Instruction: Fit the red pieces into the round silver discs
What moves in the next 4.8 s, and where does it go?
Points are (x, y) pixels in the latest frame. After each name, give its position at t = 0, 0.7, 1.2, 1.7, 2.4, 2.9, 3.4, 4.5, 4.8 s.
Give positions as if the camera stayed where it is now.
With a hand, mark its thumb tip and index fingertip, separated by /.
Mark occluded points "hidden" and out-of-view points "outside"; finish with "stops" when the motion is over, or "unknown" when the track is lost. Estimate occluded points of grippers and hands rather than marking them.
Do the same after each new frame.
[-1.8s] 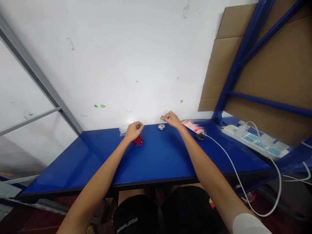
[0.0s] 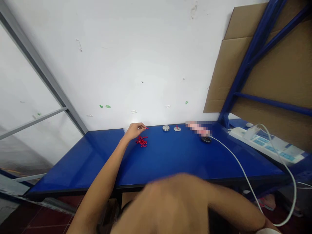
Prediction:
round silver disc: (166, 127) (165, 127) (168, 119) (152, 126) (154, 128) (154, 127) (156, 128) (152, 126) (151, 127)
left hand: (145, 129)/(146, 129) (152, 129)/(149, 130) (151, 127)/(151, 126) (152, 127)/(152, 127) (154, 128)/(153, 130) (154, 127)/(151, 132) (154, 128)/(151, 133) (152, 126)/(152, 129) (151, 128)/(151, 130)
right hand: outside (166, 130)/(165, 127) (169, 119)/(168, 119) (152, 127)/(151, 127) (154, 128)/(152, 128) (154, 129)/(152, 128) (152, 131)/(152, 126) stops

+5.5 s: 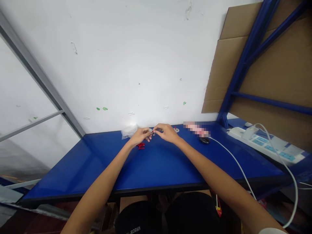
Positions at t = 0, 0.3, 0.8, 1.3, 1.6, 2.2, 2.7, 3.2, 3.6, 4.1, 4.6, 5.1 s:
round silver disc: (151, 132) (161, 130) (178, 134) stops
round silver disc: hidden hidden (164, 129) (164, 129) (164, 130) (156, 128) (151, 130) stops
small red piece: (153, 131) (162, 127) (178, 133) hidden hidden hidden (180, 134) stops
small red piece: hidden hidden hidden hidden (142, 138) (151, 131) (150, 129) (150, 130) (150, 130) stops
left hand: (154, 133)/(153, 135) (148, 132)/(149, 129) (146, 130)/(146, 129) (142, 140)/(142, 140) (141, 137)/(142, 138) (153, 131)/(153, 132) (150, 131)/(150, 131) (150, 129)/(150, 133) (150, 130)/(151, 133) (149, 131)/(150, 134) (150, 130)/(150, 134) (152, 129)/(150, 134)
right hand: (155, 131)/(153, 131) (163, 127)/(162, 127) (179, 128)/(178, 128) (163, 134)/(160, 130) (165, 130)/(164, 131) (157, 127)/(158, 126) (151, 132)/(150, 130) (152, 133)/(149, 130) (152, 133)/(149, 129) (152, 134)/(149, 130) (152, 133)/(149, 129) (153, 130)/(151, 128)

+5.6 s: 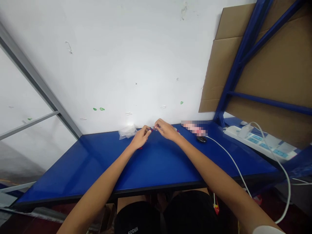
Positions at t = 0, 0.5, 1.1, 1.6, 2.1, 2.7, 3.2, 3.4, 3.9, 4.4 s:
round silver disc: (152, 129) (172, 127) hidden hidden hidden (177, 131) (177, 131) (177, 131) (177, 131) hidden
round silver disc: hidden (162, 129) (162, 129) (162, 130) (161, 122) (149, 130) (149, 130) (149, 130) (150, 133) (174, 131)
small red piece: (154, 127) (174, 125) hidden hidden hidden (176, 131) (176, 131) (176, 131) hidden hidden
small red piece: hidden hidden hidden (138, 140) (148, 133) (148, 129) (149, 129) (150, 129) (153, 130) (175, 128)
left hand: (150, 131)/(150, 132) (144, 129)/(144, 128) (137, 140)/(140, 140) (140, 141)/(140, 142) (149, 133)/(150, 132) (148, 132)/(149, 132) (151, 131)/(150, 132) (151, 131)/(149, 132) (153, 135)/(153, 133) (145, 131)/(146, 128)
right hand: (156, 127)/(155, 128) (176, 124)/(175, 127) (167, 126)/(166, 124) (163, 131)/(162, 131) (162, 120)/(161, 121) (149, 129)/(147, 129) (149, 131)/(149, 131) (152, 130)/(150, 131) (156, 129)/(154, 130) (177, 127)/(176, 128)

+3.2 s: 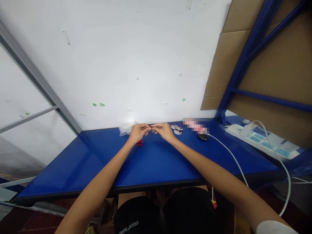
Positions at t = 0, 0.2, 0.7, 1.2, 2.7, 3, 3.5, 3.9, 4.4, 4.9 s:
round silver disc: (151, 127) (151, 127) (151, 130) (175, 128) hidden hidden hidden hidden hidden hidden
round silver disc: hidden hidden hidden (164, 127) (157, 126) (150, 133) (154, 134) (154, 133) (152, 136) (152, 137)
small red piece: (150, 126) (152, 126) (154, 128) (177, 125) hidden hidden hidden hidden hidden hidden
small red piece: hidden hidden hidden hidden (141, 139) (140, 135) (145, 138) (152, 135) stops
left hand: (152, 128)/(151, 129) (152, 128)/(151, 129) (154, 132)/(155, 130) (147, 128)/(147, 125) (142, 137)/(144, 138) (141, 134)/(141, 134) (147, 136)/(146, 136) (152, 136)/(154, 135) (150, 135)/(150, 137) (150, 136)/(151, 137)
right hand: (151, 128)/(150, 128) (153, 127)/(152, 128) (157, 126)/(156, 127) (178, 125)/(177, 126) (159, 127)/(158, 124) (151, 131)/(149, 134) (154, 134)/(153, 134) (153, 135)/(152, 133) (152, 139)/(149, 133) (154, 139)/(148, 133)

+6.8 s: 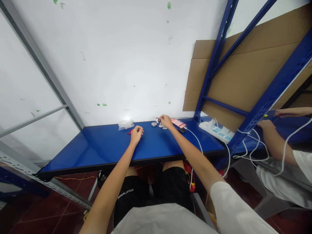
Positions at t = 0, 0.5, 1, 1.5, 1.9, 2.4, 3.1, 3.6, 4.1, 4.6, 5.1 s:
round silver disc: (154, 124) (154, 124) (153, 123) (150, 117) (143, 129) stops
small red piece: hidden hidden (133, 133) (131, 126) (141, 129) stops
left hand: (143, 128)/(143, 129) (140, 128)/(142, 129) (134, 134)/(136, 133) (133, 127)/(135, 126) (141, 129)/(142, 128) stops
right hand: (161, 118)/(159, 119) (163, 118)/(162, 118) (154, 126)/(154, 127) (152, 118)/(150, 116) (144, 126)/(142, 127) (143, 130)/(140, 128) stops

